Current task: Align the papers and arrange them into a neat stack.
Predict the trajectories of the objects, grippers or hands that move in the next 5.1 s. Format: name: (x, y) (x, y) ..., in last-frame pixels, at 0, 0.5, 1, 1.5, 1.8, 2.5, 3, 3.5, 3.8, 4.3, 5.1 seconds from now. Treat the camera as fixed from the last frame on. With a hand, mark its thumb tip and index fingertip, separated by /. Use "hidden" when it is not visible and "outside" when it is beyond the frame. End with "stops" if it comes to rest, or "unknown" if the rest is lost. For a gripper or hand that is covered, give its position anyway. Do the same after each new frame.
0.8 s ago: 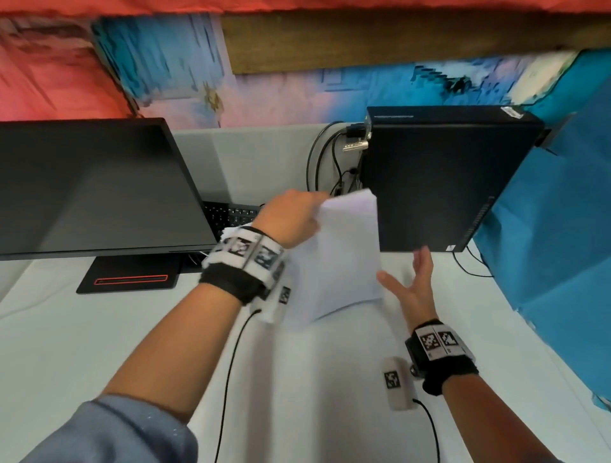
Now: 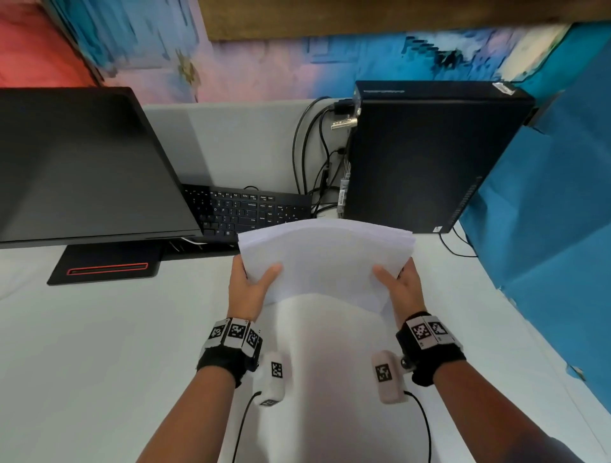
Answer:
stack of white paper: (326, 262) (322, 263) (319, 262) (327, 265) (331, 269) (330, 239) (322, 255) (316, 256) (323, 254) (292, 263) (264, 314)
left hand: (277, 266)/(260, 252) (258, 224)/(261, 232) (252, 231)/(258, 236) (319, 251)/(302, 209) (335, 244)/(347, 215) (280, 243)/(277, 213) (275, 211)/(258, 203) (257, 197)/(263, 207) (273, 260)/(260, 239) (234, 275)/(235, 282) (219, 314)/(205, 309)
right hand: (372, 267)/(384, 250) (393, 225)/(404, 225) (384, 227)/(393, 228) (391, 225)/(403, 225) (389, 225)/(399, 228) (376, 243)/(376, 228) (373, 214)/(378, 209) (375, 200)/(380, 202) (361, 269)/(376, 239) (344, 271)/(343, 270) (303, 306)/(319, 292)

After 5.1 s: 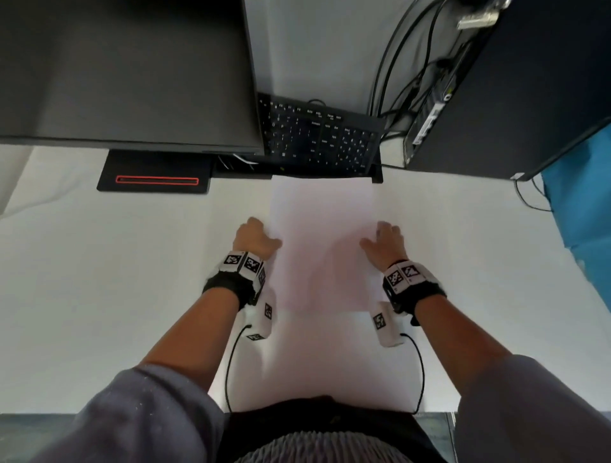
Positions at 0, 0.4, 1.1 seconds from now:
left hand: (278, 240)/(260, 233) (263, 250)/(266, 250) (284, 312)/(269, 256)
right hand: (364, 242)/(378, 229) (364, 240)/(378, 224) (355, 314)/(379, 254)

